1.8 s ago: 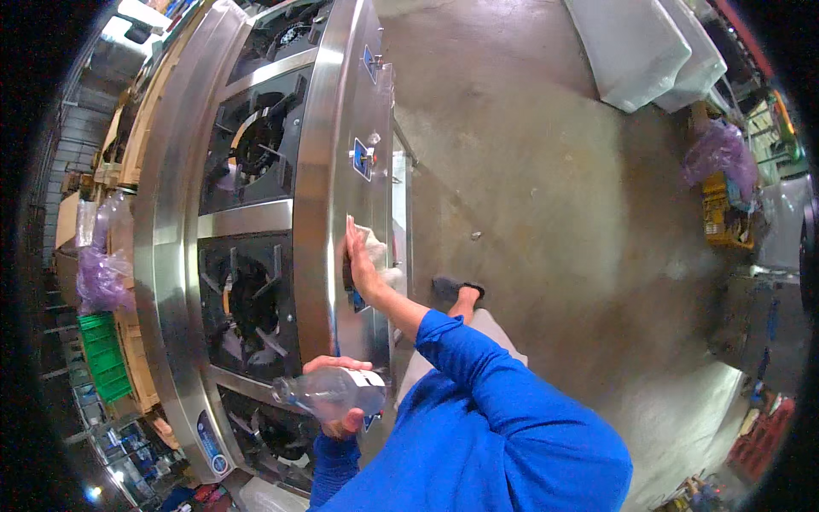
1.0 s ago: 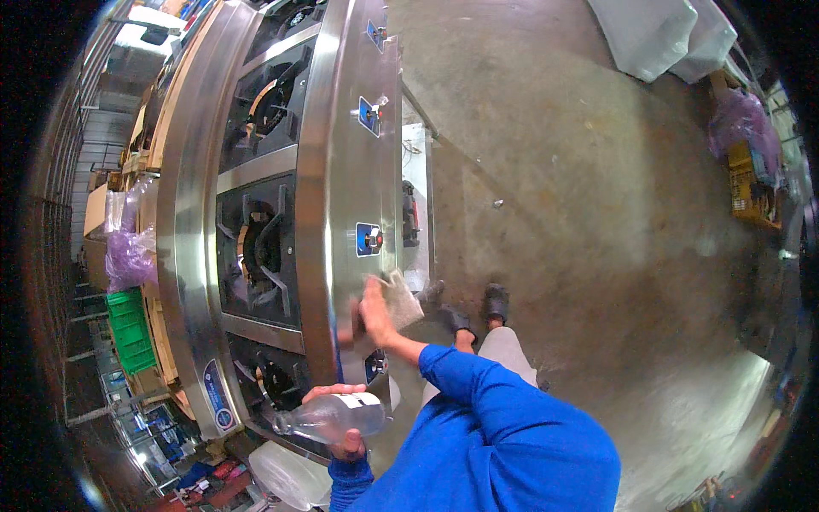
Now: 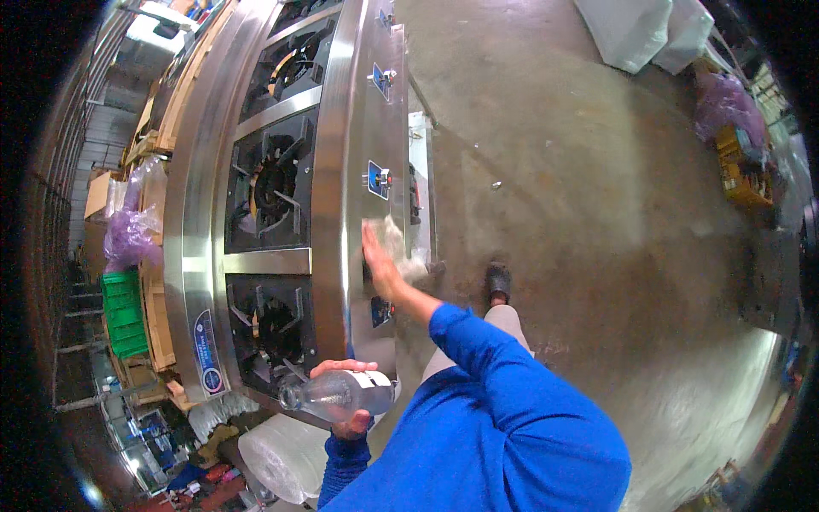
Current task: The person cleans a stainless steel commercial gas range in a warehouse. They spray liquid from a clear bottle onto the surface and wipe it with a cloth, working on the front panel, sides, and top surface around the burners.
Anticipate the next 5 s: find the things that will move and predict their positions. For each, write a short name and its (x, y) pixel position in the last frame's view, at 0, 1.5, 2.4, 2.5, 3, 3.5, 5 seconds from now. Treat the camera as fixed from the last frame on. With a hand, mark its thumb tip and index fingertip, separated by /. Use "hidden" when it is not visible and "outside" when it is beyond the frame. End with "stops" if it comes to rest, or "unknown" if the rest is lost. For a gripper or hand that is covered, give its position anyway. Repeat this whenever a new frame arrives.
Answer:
clear bottle with white label: (338, 394) (330, 447) (389, 455) (399, 455) (416, 437) (381, 477) hidden
off-white cleaning cloth: (395, 248) (398, 384) (384, 427) (398, 415) (374, 438) (378, 445) (240, 371)
left hand: (365, 413)/(334, 362) (352, 460)/(323, 426) (390, 465)/(403, 440) (388, 449)/(415, 441) (441, 448)/(406, 423) (359, 471)/(383, 463) (247, 367)/(248, 358)
right hand: (367, 251)/(363, 227) (403, 370)/(396, 356) (370, 422)/(366, 411) (378, 409)/(381, 400) (405, 443)/(387, 443) (349, 440)/(356, 435) (237, 380)/(234, 360)

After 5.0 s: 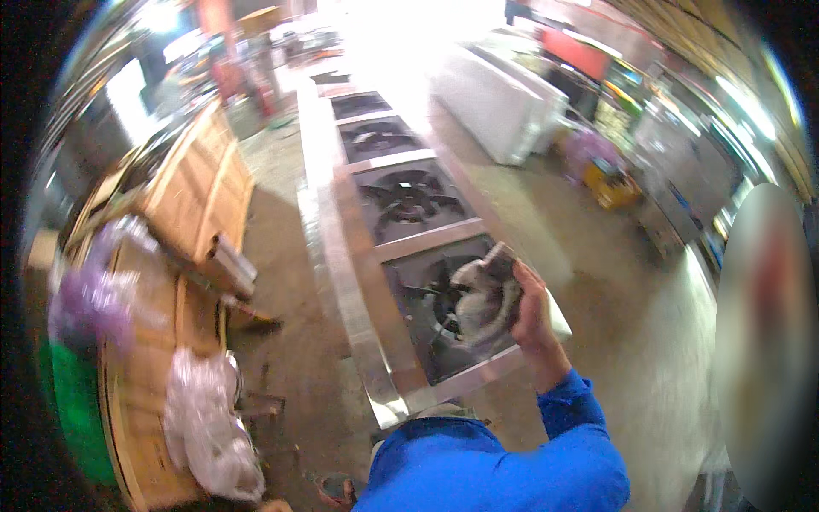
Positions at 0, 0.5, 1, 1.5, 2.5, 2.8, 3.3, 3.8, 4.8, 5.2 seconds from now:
clear bottle with white label: hidden (238, 339) (293, 162) (380, 158) (378, 167) (369, 168) (368, 178) (348, 164) (361, 171) (367, 178)
off-white cleaning cloth: (484, 300) (575, 384) (417, 418) (436, 399) (510, 374) (520, 374) (540, 366) stops
left hand: (327, 464)/(315, 460) (241, 340)/(234, 324) (292, 155)/(302, 138) (379, 164)/(388, 147) (386, 180)/(393, 153) (377, 183)/(385, 155) (374, 190)/(379, 160) (353, 161)/(365, 151) (364, 177)/(377, 160) (373, 188)/(383, 169)
right hand: (520, 263)/(501, 259) (601, 386)/(597, 376) (384, 415)/(408, 397) (418, 392)/(446, 378) (510, 352)/(531, 343) (511, 346)/(535, 340) (515, 349)/(538, 339) (514, 349)/(537, 340) (512, 348)/(535, 340) (508, 347)/(531, 338)

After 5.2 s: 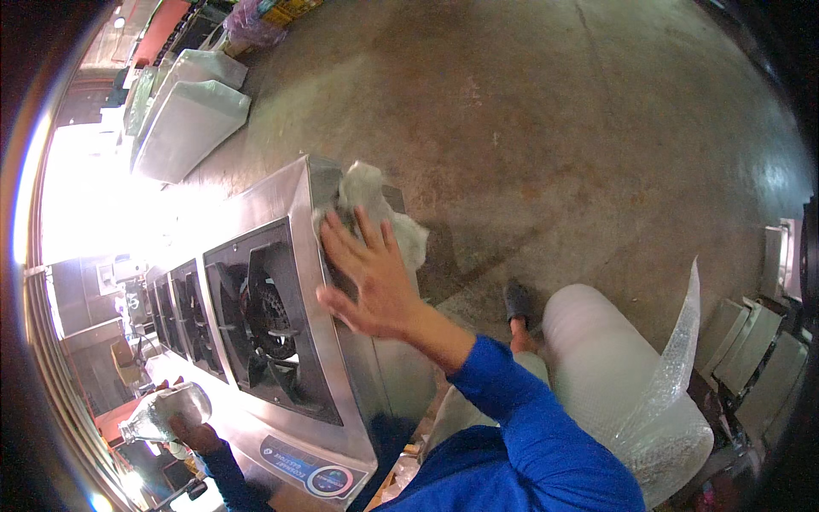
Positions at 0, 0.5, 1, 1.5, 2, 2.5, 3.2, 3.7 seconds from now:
clear bottle with white label: (166, 412) (166, 412) (149, 390) (137, 384) (139, 388) (144, 399) (149, 404) (151, 407)
off-white cleaning cloth: (377, 211) (387, 222) (405, 383) (426, 381) (408, 296) (409, 233) (433, 283) (411, 233)
left hand: (168, 416)/(161, 384) (165, 414)/(156, 383) (155, 391)/(141, 366) (158, 374)/(134, 360) (163, 375)/(141, 364) (166, 370)/(147, 360) (168, 364)/(155, 359) (167, 369)/(157, 366)
right hand: (317, 291)/(327, 224) (321, 266)/(325, 203) (369, 436)/(354, 398) (394, 420)/(381, 381) (373, 333)/(367, 290) (378, 249)/(385, 210) (390, 255)/(397, 222) (379, 230)/(387, 194)

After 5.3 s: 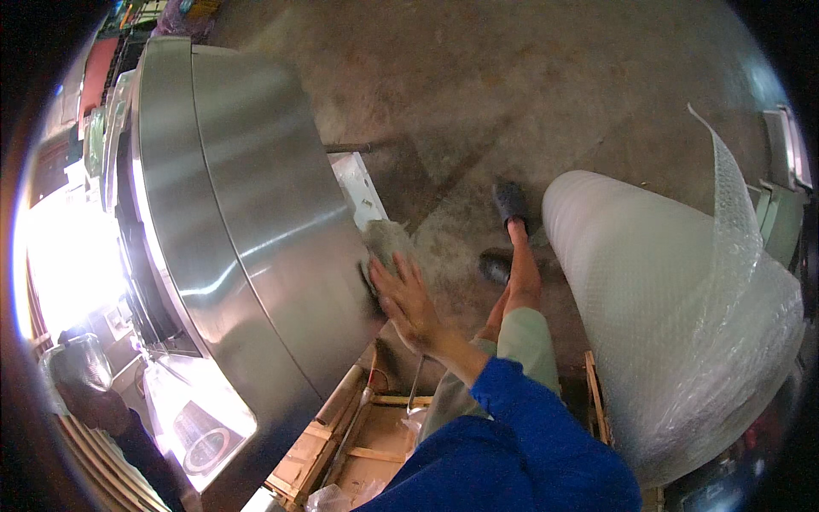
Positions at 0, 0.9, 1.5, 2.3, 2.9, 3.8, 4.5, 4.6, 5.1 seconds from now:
clear bottle with white label: (77, 367) (76, 368) (121, 457) (407, 476) (399, 450) (100, 331) (78, 372) (80, 367) (91, 342)
off-white cleaning cloth: (389, 246) (396, 266) (453, 357) (375, 468) (355, 478) (422, 296) (383, 244) (396, 268) (395, 259)
left hand: (89, 351)/(85, 362) (76, 340)/(69, 332) (121, 429)/(97, 423) (431, 504)/(414, 458) (427, 472)/(392, 427) (89, 327)/(82, 298) (89, 340)/(74, 328) unknown
right hand: (389, 311)/(376, 278) (390, 308)/(379, 280) (487, 351)/(462, 345) (388, 478)/(375, 455) (391, 495)/(360, 482) (394, 307)/(390, 273) (392, 314)/(381, 277) (390, 316)/(381, 280) (395, 320)/(385, 287)

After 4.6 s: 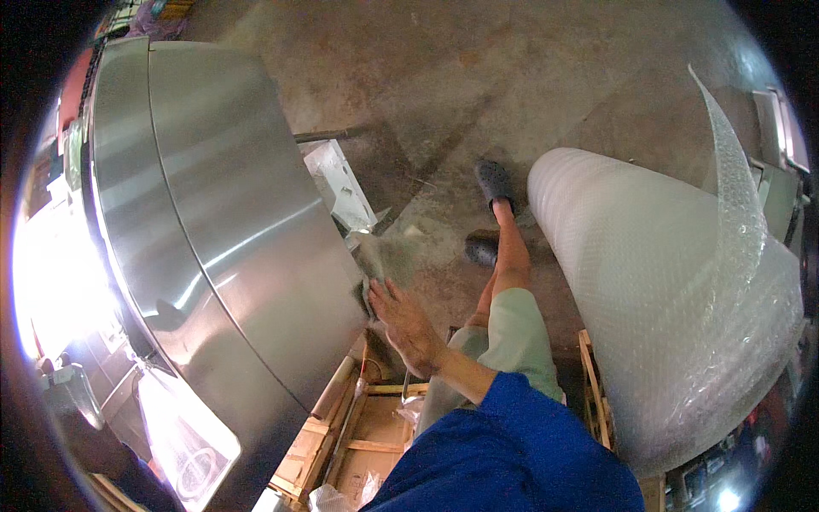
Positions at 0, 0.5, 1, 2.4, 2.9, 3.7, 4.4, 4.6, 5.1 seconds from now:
clear bottle with white label: (70, 394) (77, 367) (76, 336) (82, 356) hidden hidden hidden (82, 356) (79, 354)
off-white cleaning cloth: (376, 260) (375, 250) (358, 256) (425, 262) (425, 264) (386, 307) (415, 315) (399, 309) (379, 284)
right hand: (374, 311)/(362, 273) (378, 316)/(367, 280) (377, 289)/(370, 272) (383, 300)/(382, 290) (379, 302)/(384, 294) (379, 297)/(383, 294) (400, 291)/(403, 294) (399, 281)/(400, 280) (375, 337)/(370, 319)

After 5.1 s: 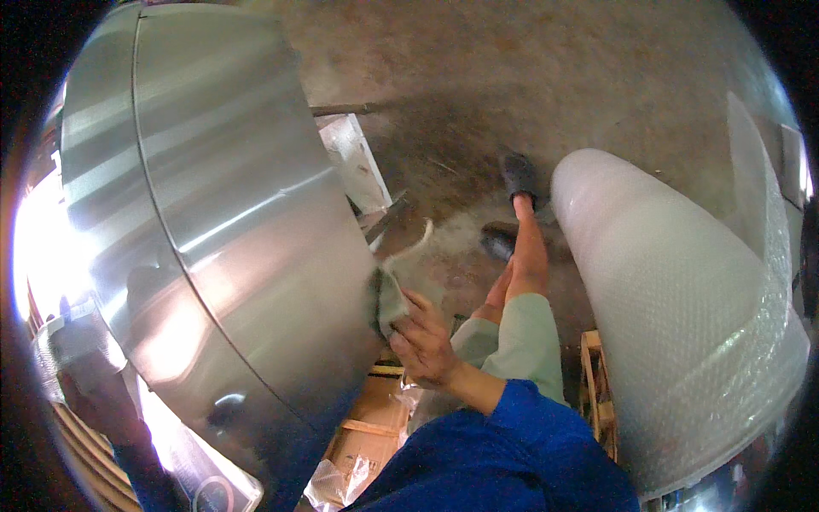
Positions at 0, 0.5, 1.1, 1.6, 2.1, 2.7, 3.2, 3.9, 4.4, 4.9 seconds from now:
off-white cleaning cloth: (398, 284) (397, 274) (415, 277) (393, 249) (424, 269) (409, 257) (397, 258) (368, 242) (395, 258) (415, 276)
left hand: (63, 373)/(64, 343) (66, 372)/(66, 345) (70, 363)/(64, 307) (69, 364)/(68, 314) (69, 361)/(70, 317) (68, 361)/(68, 318) stops
right hand: (389, 341)/(386, 322) (393, 311)/(390, 292) (393, 297)/(395, 293) (386, 291)/(392, 290) (384, 286)/(390, 285) (382, 286)/(391, 284) (381, 287)/(392, 287) (370, 270)/(382, 270) (384, 291)/(392, 287) (383, 302)/(387, 300)

